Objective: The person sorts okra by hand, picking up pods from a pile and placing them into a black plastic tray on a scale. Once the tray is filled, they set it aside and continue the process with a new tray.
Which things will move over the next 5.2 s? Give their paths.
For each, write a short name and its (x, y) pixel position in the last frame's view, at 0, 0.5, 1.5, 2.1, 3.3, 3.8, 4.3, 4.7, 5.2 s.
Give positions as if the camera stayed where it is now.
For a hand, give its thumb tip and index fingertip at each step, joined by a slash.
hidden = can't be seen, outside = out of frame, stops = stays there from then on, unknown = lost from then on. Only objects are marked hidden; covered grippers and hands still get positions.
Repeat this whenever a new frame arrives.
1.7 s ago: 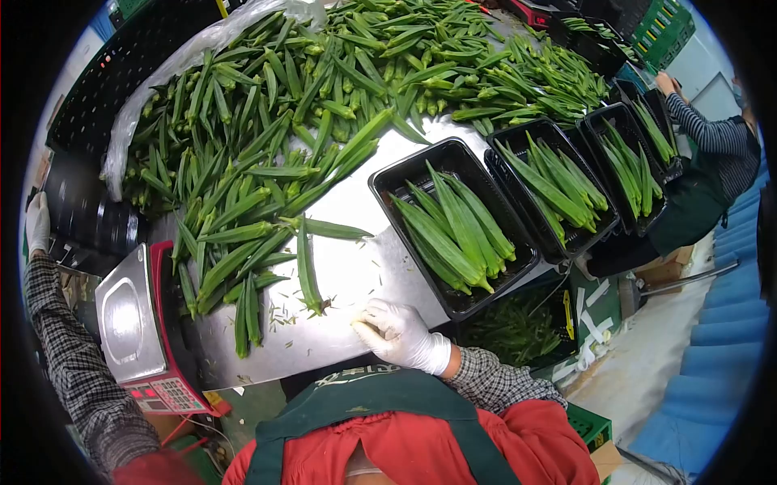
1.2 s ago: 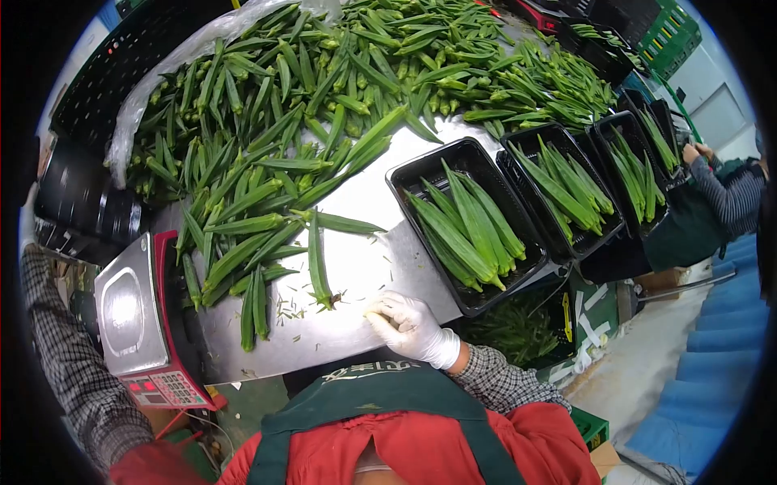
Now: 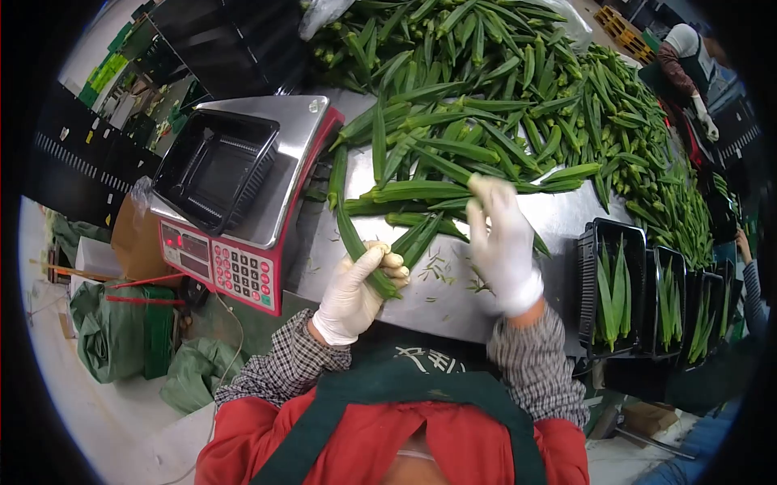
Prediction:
bunch of green okra pods: (364, 252) (366, 253) (370, 253) (361, 259) (220, 159) stops
small bunch of okra pods: hidden hidden hidden hidden hidden (367, 198) (346, 278) (336, 275) (339, 267)
left hand: (375, 251)/(389, 248) (362, 249)/(380, 240) (352, 253)/(380, 220) (329, 260)/(362, 237) (148, 173)/(159, 162) (305, 262)/(338, 259) (345, 284)/(358, 275) (329, 277)/(348, 268) (329, 260)/(348, 252)
right hand: (471, 206)/(476, 182) (416, 216)/(413, 190) (380, 245)/(377, 222) (416, 156)/(421, 117) (173, 122)/(208, 125) (387, 201)/(378, 186) (370, 158)/(390, 117) (325, 184)/(359, 129) (339, 181)/(369, 122)

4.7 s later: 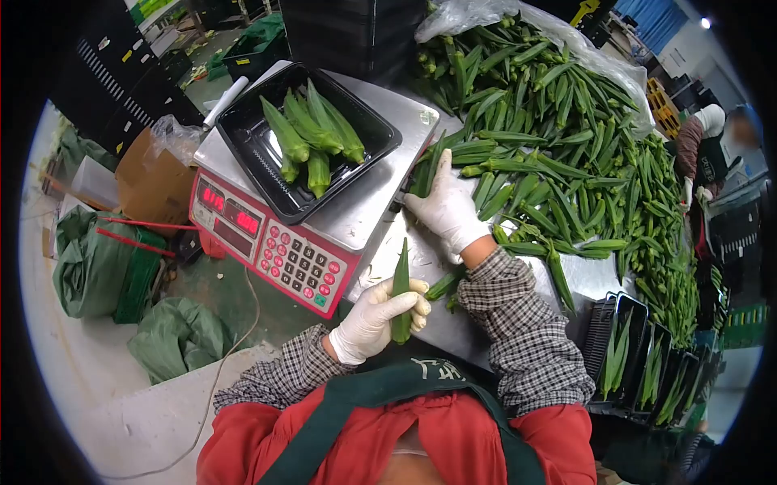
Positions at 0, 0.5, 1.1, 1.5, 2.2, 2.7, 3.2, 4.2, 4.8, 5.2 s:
black plastic tray: (308, 141) (308, 141) (308, 141) (308, 141) (308, 141) (308, 141) (297, 136) (638, 338) (633, 354) (633, 354)
bunch of green okra pods: (312, 133) (312, 133) (312, 133) (312, 133) (312, 133) (312, 133) (304, 134) (644, 337) (638, 358) (638, 358)
small bunch of okra pods: (401, 291) (408, 284) (407, 220) (267, 147) (267, 147) (267, 147) (262, 151) (638, 334) (631, 353) (631, 353)
long green okra pod: hidden (442, 170) (453, 187) (329, 108) (467, 109) (331, 121) (333, 117) (651, 339) (637, 361) (637, 361)
left hand: (409, 295)/(424, 289) (414, 279)/(428, 274) (404, 245)/(418, 196) (210, 136)/(223, 108) (131, 117)/(145, 91) (148, 113)/(159, 89) (220, 90)/(222, 84) (656, 278)/(654, 271) (649, 264)/(641, 243) outside
right hand: (408, 197)/(452, 154) (424, 198)/(469, 153) (431, 263)/(444, 166) (342, 105)/(336, 74) (498, 127)/(490, 105) (374, 95)/(383, 74) (367, 161)/(366, 144) (619, 407)/(636, 389) (566, 424)/(561, 414) (509, 337)/(509, 330)

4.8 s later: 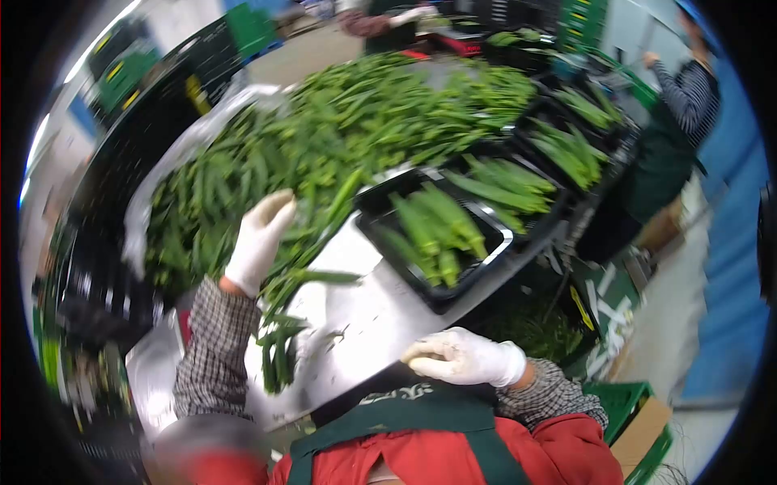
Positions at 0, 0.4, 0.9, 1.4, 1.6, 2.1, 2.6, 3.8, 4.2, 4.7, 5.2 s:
black plastic tray: hidden hidden (61, 258) (154, 392) stops
bunch of green okra pods: hidden hidden hidden (338, 258) (312, 289) (258, 401) (280, 413) (280, 380) (281, 386) (279, 383) (269, 379)
left hand: (292, 208)/(291, 198) (65, 254)/(54, 249) (61, 274)/(58, 275) (178, 409)/(151, 399) (253, 391)/(236, 368) (224, 387)/(232, 384) (238, 399)/(244, 387) (235, 379)/(243, 358) (237, 385)/(246, 365) (233, 386)/(243, 362) (225, 393)/(233, 364)
right hand: (415, 367)/(410, 362) (324, 359)/(318, 356) (323, 355)/(316, 350) (336, 277)/(338, 264) (301, 321)/(294, 306) (277, 340)/(261, 333) (252, 357)/(241, 343) (217, 296)/(203, 288) (206, 291)/(199, 285) (202, 306)/(199, 289) (225, 363)/(231, 346)

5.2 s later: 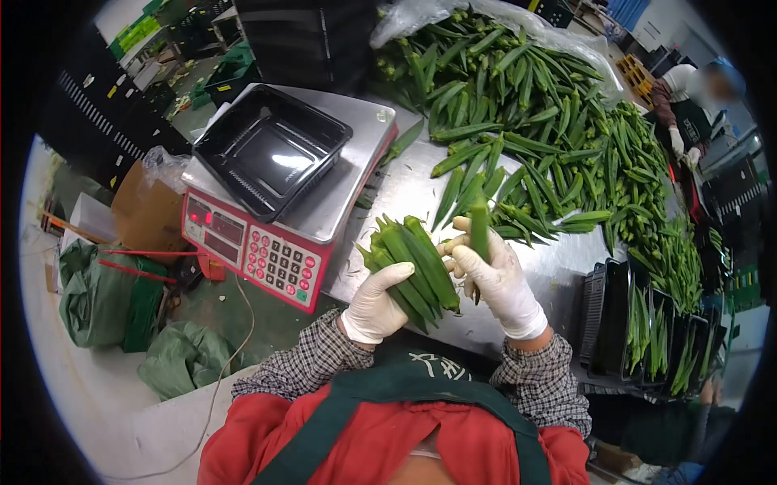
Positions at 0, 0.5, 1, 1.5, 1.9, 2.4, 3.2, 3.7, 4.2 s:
bunch of green okra pods: (410, 270) (266, 139) (272, 148) stops
small bunch of okra pods: hidden hidden (459, 158) (469, 151) (414, 272) (420, 257) (405, 284) (392, 262) (194, 102)
left hand: (409, 265)/(435, 242) (223, 108)/(243, 98) (396, 272)/(411, 260) (405, 265)/(418, 261) (386, 231)/(405, 236) (391, 221)/(410, 218) (387, 249)/(402, 241) (401, 249)/(400, 218) (174, 63)/(183, 54)
right hand: (456, 246)/(455, 227) (273, 105)/(272, 120) (491, 151)/(484, 145) (497, 150)/(487, 137) (469, 138)/(470, 117) (452, 198)/(454, 189) (434, 191)/(447, 161) (402, 300)/(397, 250) (447, 296)/(442, 264)

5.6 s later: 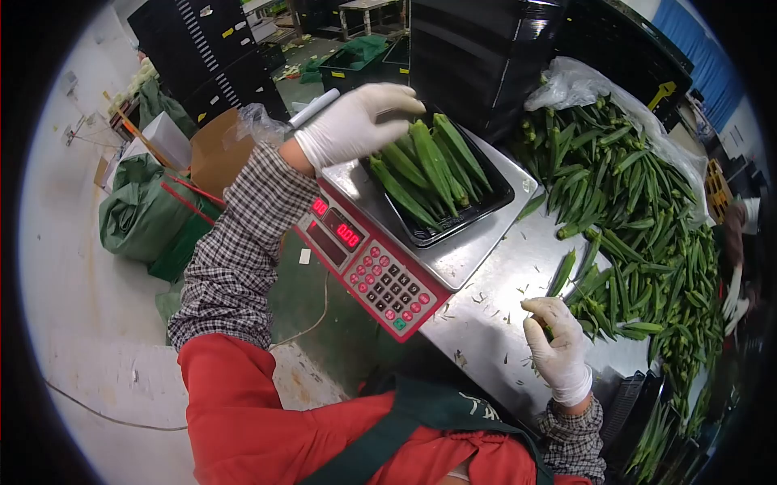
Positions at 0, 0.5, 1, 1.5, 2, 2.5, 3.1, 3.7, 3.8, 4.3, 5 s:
black plastic tray: (437, 176) (437, 176) (437, 176) (427, 188) (446, 207) (666, 396) (657, 459) (663, 449) stops
black plastic tray: hidden hidden hidden hidden hidden hidden hidden hidden hidden outside (445, 122)
bunch of green okra pods: (425, 176) (425, 176) (425, 176) (417, 193) (445, 209) (668, 387) (658, 457) (667, 448) stops
small bunch of okra pods: (437, 158) (437, 158) (437, 158) (437, 183) (460, 198) (674, 380) (660, 456) (666, 448) (666, 448) (666, 448) hidden
green okra pod: (461, 152) (524, 186) (614, 248) hidden hidden hidden hidden hidden hidden hidden hidden
left hand: (401, 126)/(420, 107) (466, 167)/(504, 155) (478, 97)/(499, 63) (448, 151)/(442, 140) (393, 148)/(402, 140) (701, 324)/(702, 315) (680, 426)/(690, 418) (713, 379)/(719, 358) (717, 352)/(725, 329) (535, 13)/outside (455, 179)/(447, 158)
right hand: (528, 323)/(527, 307) (536, 327)/(553, 280) (610, 279)/(624, 255) (573, 297)/(577, 279) (488, 286)/(487, 289) (634, 464)/(635, 455) outside outside outside (567, 398)/(567, 394) (592, 382)/(594, 377)

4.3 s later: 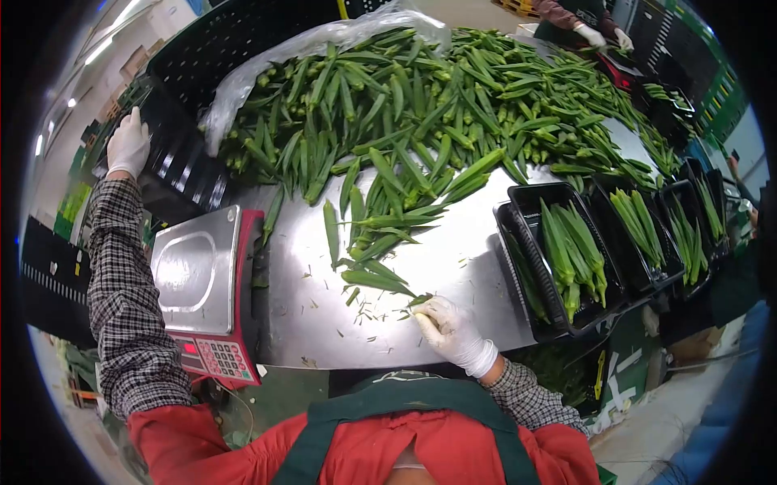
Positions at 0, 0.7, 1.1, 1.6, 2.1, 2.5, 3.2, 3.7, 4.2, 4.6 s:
black plastic tray: (136, 109) (139, 262) (182, 291) stops
large green okra pod: hidden (400, 171) (406, 195) (362, 339) (369, 355) (369, 354) (373, 359) (371, 356) stops
left hand: (141, 121)/(131, 111) (147, 294)/(131, 294) (268, 337)/(248, 316) (360, 361)/(359, 333) (371, 375)/(362, 361) (369, 371)/(357, 362) (374, 376)/(365, 367) stops
right hand: (421, 317)/(419, 313) (412, 290)/(408, 284) (407, 197)/(412, 191) (414, 318)/(400, 316) (404, 324)/(389, 321) (404, 323)/(391, 324) (421, 300)/(399, 326) (404, 311)/(391, 326) (415, 303)/(394, 319) (408, 308)/(389, 319)

